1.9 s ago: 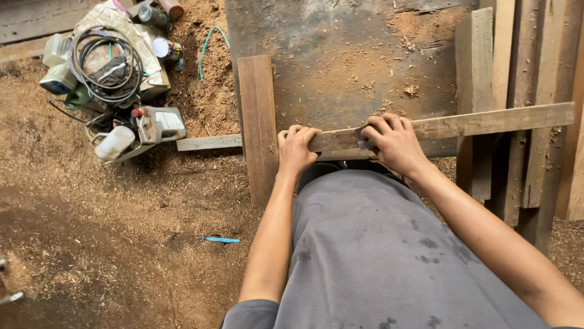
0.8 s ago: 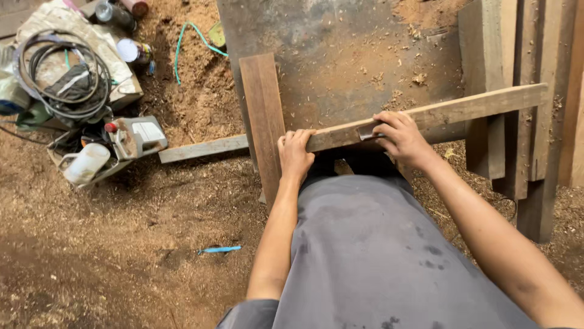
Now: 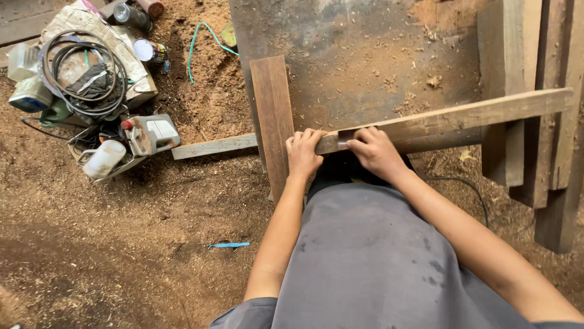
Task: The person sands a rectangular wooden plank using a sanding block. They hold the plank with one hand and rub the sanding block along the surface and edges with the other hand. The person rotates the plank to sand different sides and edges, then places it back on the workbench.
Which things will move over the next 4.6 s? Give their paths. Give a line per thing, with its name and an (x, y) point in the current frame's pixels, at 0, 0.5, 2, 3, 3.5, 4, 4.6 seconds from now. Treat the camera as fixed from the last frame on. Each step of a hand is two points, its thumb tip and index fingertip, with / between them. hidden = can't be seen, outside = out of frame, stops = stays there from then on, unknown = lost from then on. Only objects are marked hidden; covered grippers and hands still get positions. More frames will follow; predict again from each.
long wooden plank: (438, 122) (434, 118) (426, 126) (480, 104) (484, 105) (479, 107) (490, 106)
folded dark sandpaper: (348, 138) (369, 133) (324, 148) (385, 127) (382, 118) (388, 123) (413, 118)
left hand: (316, 155)/(325, 135) (316, 152)/(322, 132) (318, 153)/(322, 137) (351, 139)/(360, 118) (351, 135)/(359, 116) (373, 149)/(369, 104) (392, 137)/(402, 95)
right hand: (355, 151)/(350, 147) (383, 146)/(375, 140) (330, 157)/(328, 141) (387, 140)/(393, 106) (381, 135)/(382, 103) (390, 130)/(393, 109) (408, 136)/(414, 97)

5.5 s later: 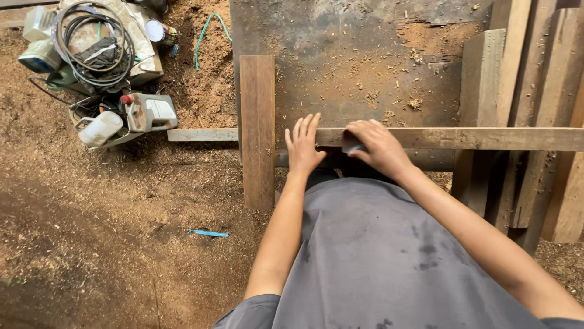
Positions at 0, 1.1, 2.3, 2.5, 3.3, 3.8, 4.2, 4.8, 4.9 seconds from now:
long wooden plank: (443, 138) (456, 137) (477, 138) (479, 135) (493, 137) (485, 140) (486, 130) stops
folded dark sandpaper: (351, 142) (330, 153) (346, 155) (387, 145) (406, 135) (397, 141) (405, 135) (355, 148) (398, 136)
left hand: (322, 154)/(317, 115) (346, 164)/(333, 135) (356, 171)/(345, 137) (352, 168)/(344, 135) (358, 168)/(351, 140) (360, 166)/(356, 138) (374, 166)/(356, 133) stops
right hand: (349, 151)/(350, 124) (351, 172)/(345, 161) (361, 169)/(361, 161) (393, 155)/(392, 149) (406, 144)/(400, 141) (408, 154)/(399, 133) (414, 143)/(401, 133) (376, 158)/(369, 151) (408, 145)/(400, 137)

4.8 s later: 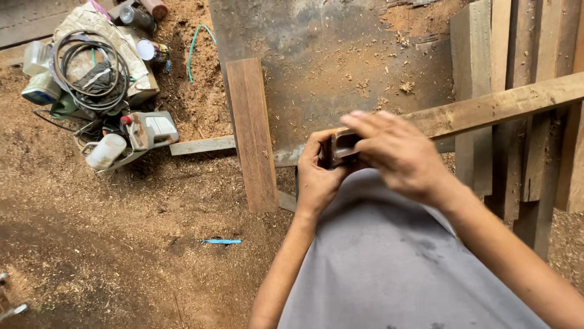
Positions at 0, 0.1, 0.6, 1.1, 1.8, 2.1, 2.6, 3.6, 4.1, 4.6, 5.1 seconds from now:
long wooden plank: (474, 112) (477, 111) (477, 110) (480, 123) (445, 137) (440, 128) (439, 120) (447, 122) (449, 124) (449, 116) (452, 120)
folded dark sandpaper: (346, 145) (388, 128) (388, 134) (392, 135) (343, 153) (307, 157) (333, 147) (337, 148) (328, 157) (378, 111) (382, 115)
left hand: (362, 161)/(343, 132) (364, 162)/(343, 133) (360, 165)/(343, 135) (352, 171)/(339, 141) (326, 172)/(317, 142) (323, 163)/(313, 135) (322, 167)/(307, 141) (331, 169)/(314, 140) stops
right hand: (367, 153)/(359, 146) (399, 136)/(389, 129) (392, 142)/(393, 137) (393, 142)/(380, 135) (346, 166)/(339, 160) (323, 180)/(315, 173) (342, 161)/(334, 157) (348, 165)/(340, 162) (334, 175)/(330, 169) (366, 130)/(362, 128) (380, 124)/(382, 127)

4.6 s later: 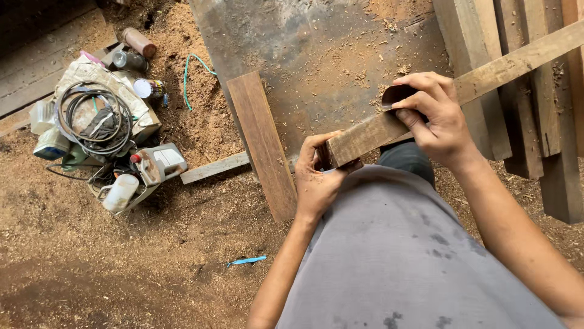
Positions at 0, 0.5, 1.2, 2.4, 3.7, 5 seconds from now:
long wooden plank: (470, 86) (475, 88) (469, 89) (471, 92) (484, 87) (524, 69)
folded dark sandpaper: (397, 97) (402, 100) (355, 141) (381, 120) (416, 114) (468, 84)
left hand: (360, 164)/(338, 136) (362, 162)/(341, 136) (358, 158)/(338, 134) (355, 163)/(335, 136) (360, 164)/(339, 135) (382, 171)/(353, 146)
right hand: (388, 118)/(385, 116) (402, 108)/(404, 111) (347, 156)/(345, 121) (374, 120)/(370, 112) (397, 116)/(404, 116) (472, 83)/(465, 68)

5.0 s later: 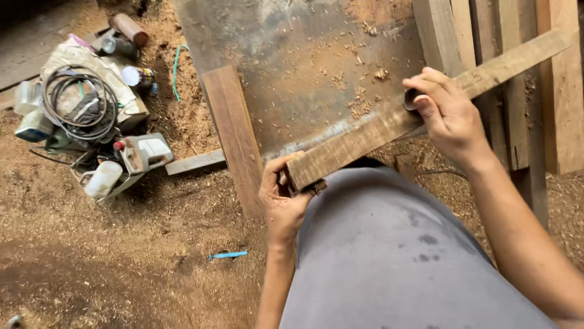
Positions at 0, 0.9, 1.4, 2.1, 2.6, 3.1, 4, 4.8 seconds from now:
long wooden plank: (456, 89) (449, 92) (414, 108) (424, 109) (419, 110) (412, 117) (400, 106) (416, 95)
folded dark sandpaper: (412, 99) (393, 115) (437, 85) (347, 134) (307, 157) (351, 134) (418, 92) (385, 102)
left hand: (327, 182)/(299, 156) (333, 179)/(302, 155) (329, 178)/(299, 155) (323, 180)/(296, 157) (322, 183)/(300, 158) (322, 187)/(297, 160) (297, 165)/(279, 136) (296, 166)/(278, 136)
right hand: (415, 98)/(411, 83) (405, 106)/(382, 91) (413, 91)/(393, 81) (336, 163)/(328, 146) (319, 175)/(321, 169) (343, 156)/(340, 146) (401, 104)/(400, 93) (385, 119)/(378, 123)

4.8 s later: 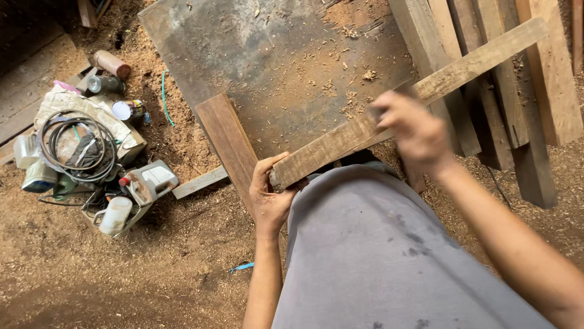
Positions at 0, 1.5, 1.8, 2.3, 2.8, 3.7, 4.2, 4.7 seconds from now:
long wooden plank: (420, 93) (400, 104) (398, 94) (404, 81) (413, 77) (393, 112) (383, 109) (376, 113)
folded dark sandpaper: (388, 103) (361, 108) (356, 107) (359, 96) (362, 99) (357, 115) (360, 110) (384, 97)
left hand: (310, 182)/(287, 156) (298, 171)/(292, 169) (287, 172)/(284, 167) (283, 134)/(279, 135) (338, 135)/(302, 115) (316, 166)/(304, 128) (310, 123)/(309, 122) (311, 122)/(309, 122)
right hand: (391, 120)/(385, 125) (355, 117)/(362, 117) (352, 118)/(360, 106) (357, 107)/(362, 95) (363, 110)/(365, 102) (356, 128)/(354, 122) (357, 123)/(355, 121) (376, 107)/(377, 104)

